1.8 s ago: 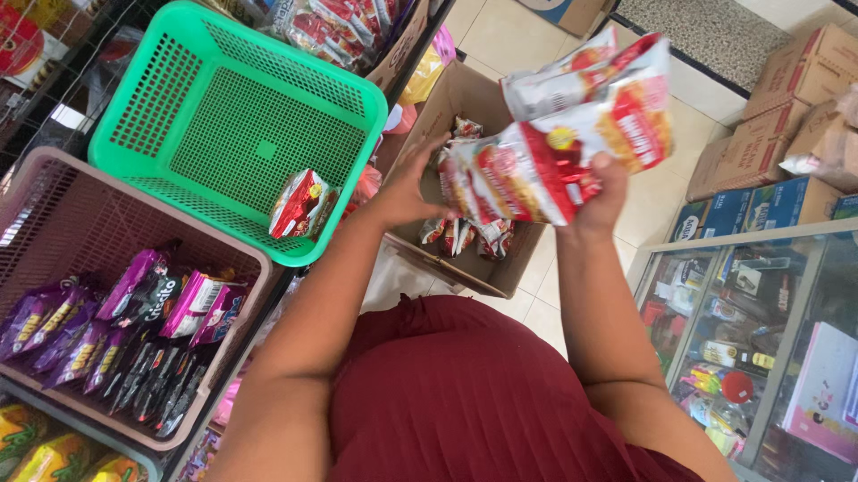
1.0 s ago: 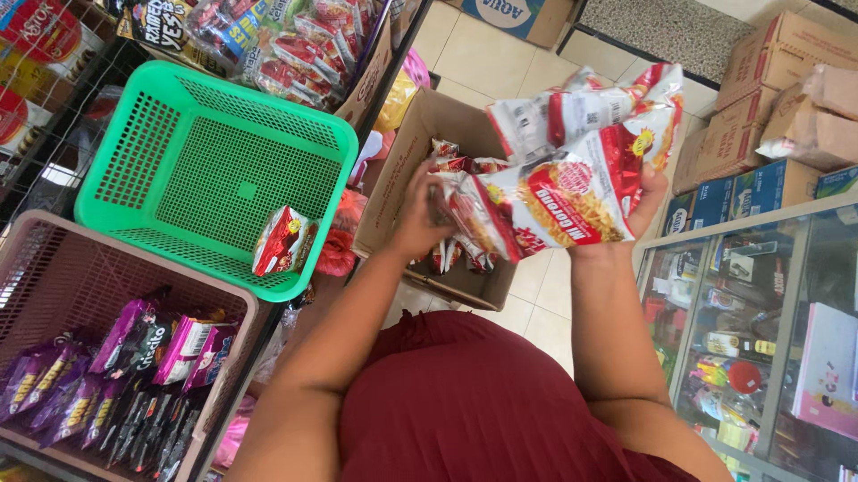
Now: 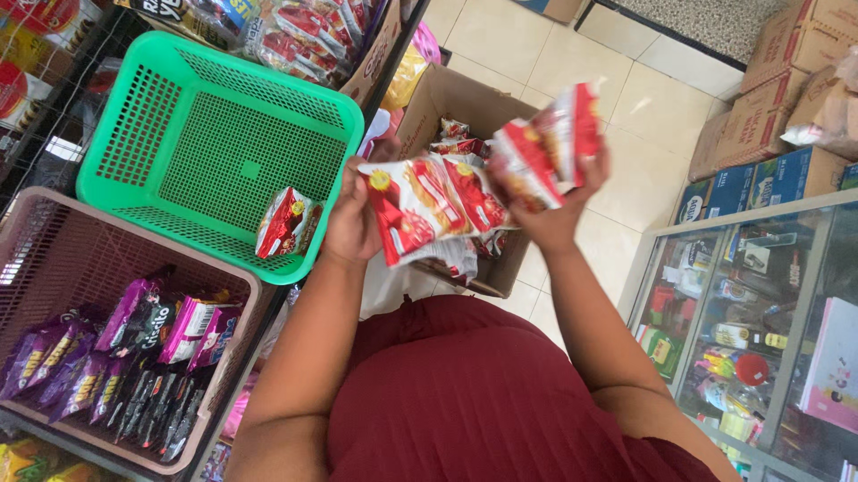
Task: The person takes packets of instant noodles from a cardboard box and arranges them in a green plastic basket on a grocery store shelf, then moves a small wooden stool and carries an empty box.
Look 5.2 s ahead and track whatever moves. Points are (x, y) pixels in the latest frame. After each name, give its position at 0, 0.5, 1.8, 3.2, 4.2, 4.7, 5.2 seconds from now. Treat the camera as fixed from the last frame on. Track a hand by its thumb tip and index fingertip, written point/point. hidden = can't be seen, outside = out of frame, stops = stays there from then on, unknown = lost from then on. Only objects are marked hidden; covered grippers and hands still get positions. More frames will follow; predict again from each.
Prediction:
red and white noodle packet strip: (476, 187) (450, 185) (519, 209) (244, 68) (231, 137) (232, 151) (233, 162)
left hand: (361, 176)/(368, 161) (362, 156)/(373, 142) (529, 210)/(522, 202) (214, 108)/(95, 30) (263, 159)/(213, 162) (234, 162)/(205, 173) (241, 185)/(218, 190)
right hand: (510, 191)/(587, 155) (469, 236)/(535, 154) (534, 175)/(517, 161) (249, 47)/outside (226, 100)/(175, 103) (272, 137)/(186, 89) (337, 128)/(318, 99)

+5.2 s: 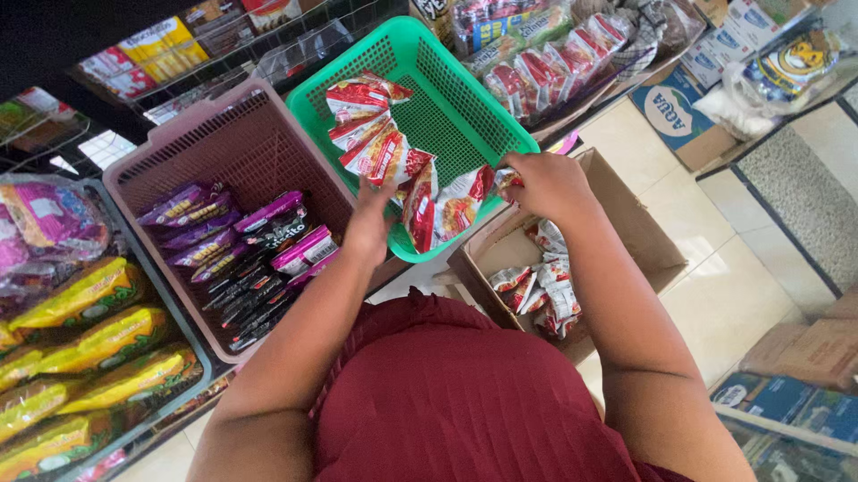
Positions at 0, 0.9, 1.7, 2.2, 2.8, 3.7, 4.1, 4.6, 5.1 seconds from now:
red and white noodle packet strip: (402, 167) (408, 151) (389, 134) (392, 144) (395, 143) (387, 146) (385, 144) (394, 155) (399, 162)
left hand: (394, 187)/(364, 175) (400, 163)/(370, 119) (381, 176)/(389, 136) (424, 222)/(398, 157) (416, 209)/(407, 158) (403, 210)/(384, 172) (403, 210)/(382, 179) (406, 225)/(375, 178) (401, 224)/(373, 178)
right hand: (505, 196)/(506, 166) (500, 201)/(466, 155) (414, 186)/(439, 162) (428, 210)/(443, 176) (454, 229)/(453, 190) (432, 199)/(417, 145) (409, 168)/(406, 123) (391, 161)/(365, 138) (370, 149)/(367, 135)

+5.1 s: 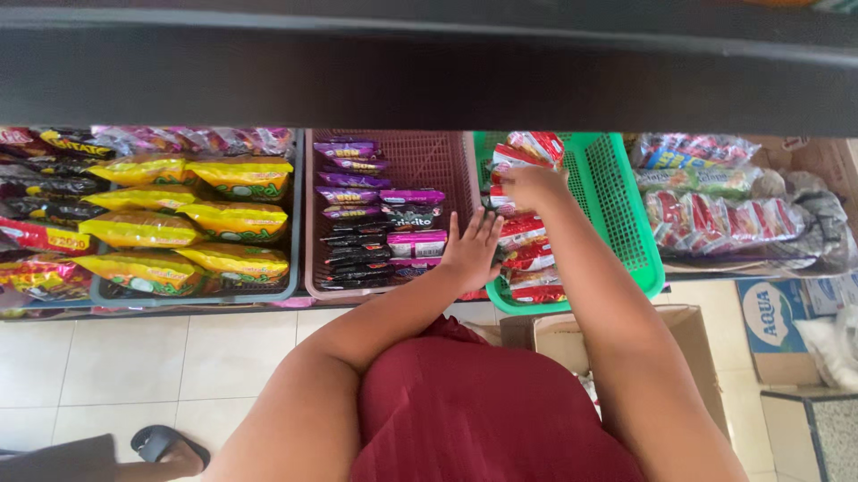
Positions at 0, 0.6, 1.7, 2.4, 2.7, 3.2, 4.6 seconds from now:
green plastic basket: (566, 214) (566, 214) (566, 214) (566, 214) (566, 214) (566, 214) (595, 301)
left hand: (498, 269)/(498, 217) (499, 266)/(500, 217) (494, 271)/(496, 218) (495, 269)/(498, 216) (500, 269)/(500, 217) (498, 282)/(498, 225) (442, 239)/(460, 222)
right hand: (505, 190)/(508, 177) (505, 182)/(501, 160) (531, 117)/(553, 91) (503, 124)/(522, 95) (539, 144)/(555, 115) (602, 295)/(628, 301) (652, 405)/(645, 371)

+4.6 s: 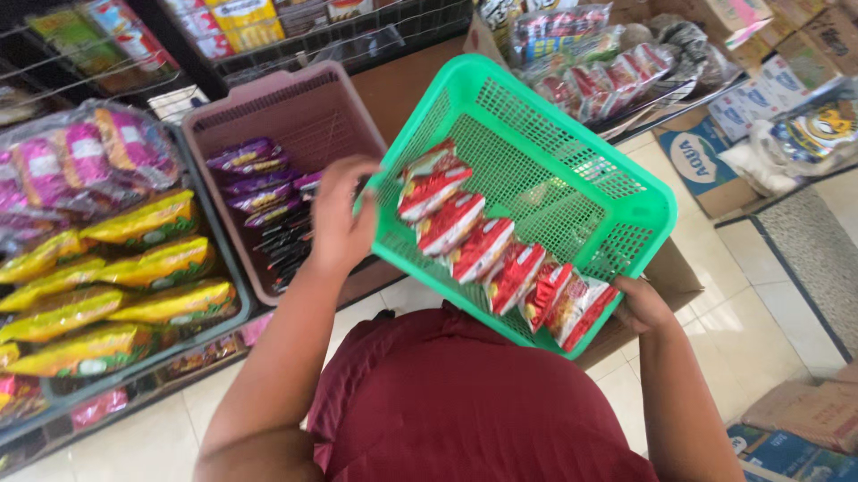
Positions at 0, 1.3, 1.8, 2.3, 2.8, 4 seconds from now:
red and white noodle packet strip: (476, 241) (470, 278) (473, 269) (472, 265) (471, 272) (494, 271)
green plastic basket: (523, 204) (504, 208) (514, 211) (517, 206) (512, 209) (531, 214)
left hand: (365, 197)/(373, 173) (419, 207)/(415, 184) (412, 213)/(406, 208) (441, 184)/(412, 199) (475, 258)/(455, 237) (477, 282)/(470, 218)
right hand: (607, 279)/(593, 256) (612, 272)/(593, 254) (614, 273)/(597, 257) (614, 274)/(596, 260) (618, 279)/(599, 261) (631, 303)/(614, 281)

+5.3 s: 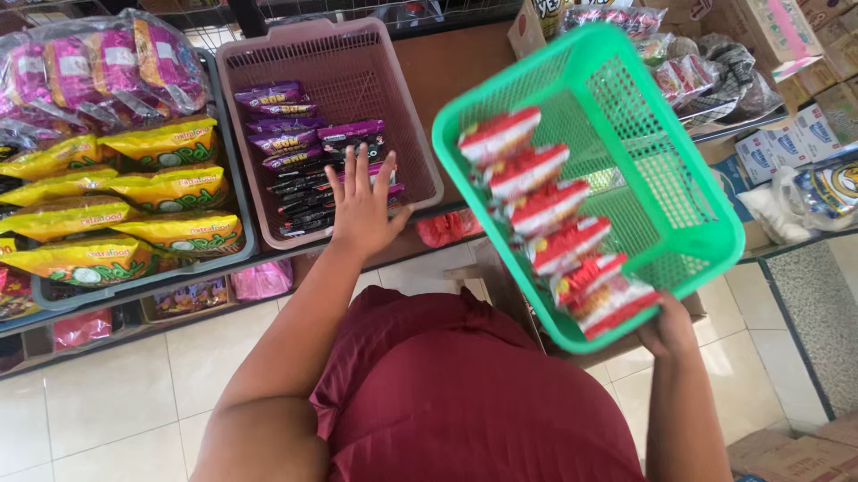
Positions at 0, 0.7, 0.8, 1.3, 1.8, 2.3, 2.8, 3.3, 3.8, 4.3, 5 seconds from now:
green plastic basket: (587, 185) (528, 154) (523, 148) (493, 107) (489, 106) (496, 105) (491, 110) (509, 97) stops
left hand: (409, 209)/(389, 152) (390, 225)/(382, 214) (392, 225)/(383, 214) (395, 227)/(386, 217) (396, 232)/(385, 218) (392, 229)/(384, 218) (392, 232)/(381, 220) (415, 234)/(401, 200) (490, 252)/(501, 227) (501, 272)/(516, 250) (493, 267)/(506, 244)
right hand: (648, 284)/(635, 266) (560, 234)/(548, 221) (556, 228)/(545, 215) (513, 184)/(502, 178) (519, 181)/(509, 179) (528, 187)/(525, 185) (524, 189)/(524, 184) (565, 219)/(554, 209) (626, 338)/(632, 325) (595, 297)/(622, 285) (620, 300)/(624, 293)

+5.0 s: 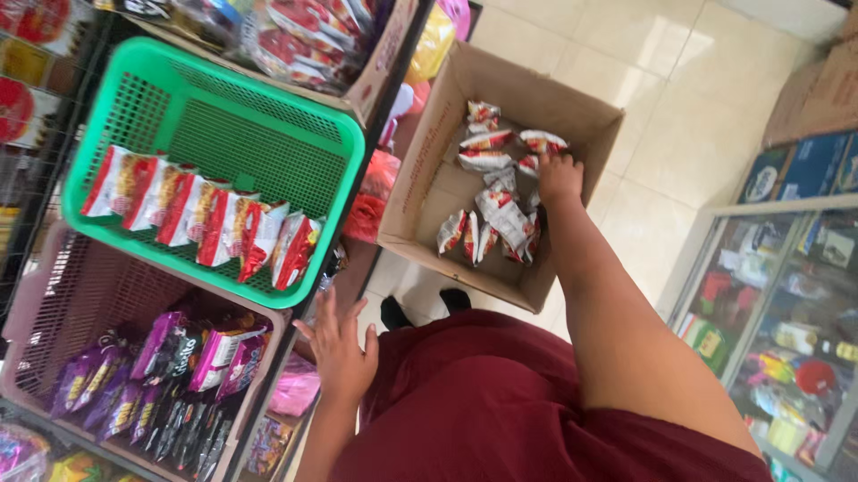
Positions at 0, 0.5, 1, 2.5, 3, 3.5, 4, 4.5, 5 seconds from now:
red and white noodle packet strip: (509, 181) (500, 180) (507, 187) (421, 438) (474, 315) (495, 283) (489, 304) (513, 320) (517, 323)
left hand: (371, 326)/(362, 298) (370, 338)/(362, 315) (356, 377)/(343, 355) outside/(392, 438) (442, 374)/(424, 335) (456, 267)/(438, 265) (441, 284)/(411, 283) (509, 317)/(463, 277) (484, 358)/(454, 305)
right hand: (546, 171)/(545, 158) (544, 180)/(540, 159) (579, 134)/(573, 129) outside (535, 133)/(524, 136) (511, 241)/(484, 231) (511, 297)/(480, 235) (538, 295)/(501, 235) (529, 202)/(506, 194)

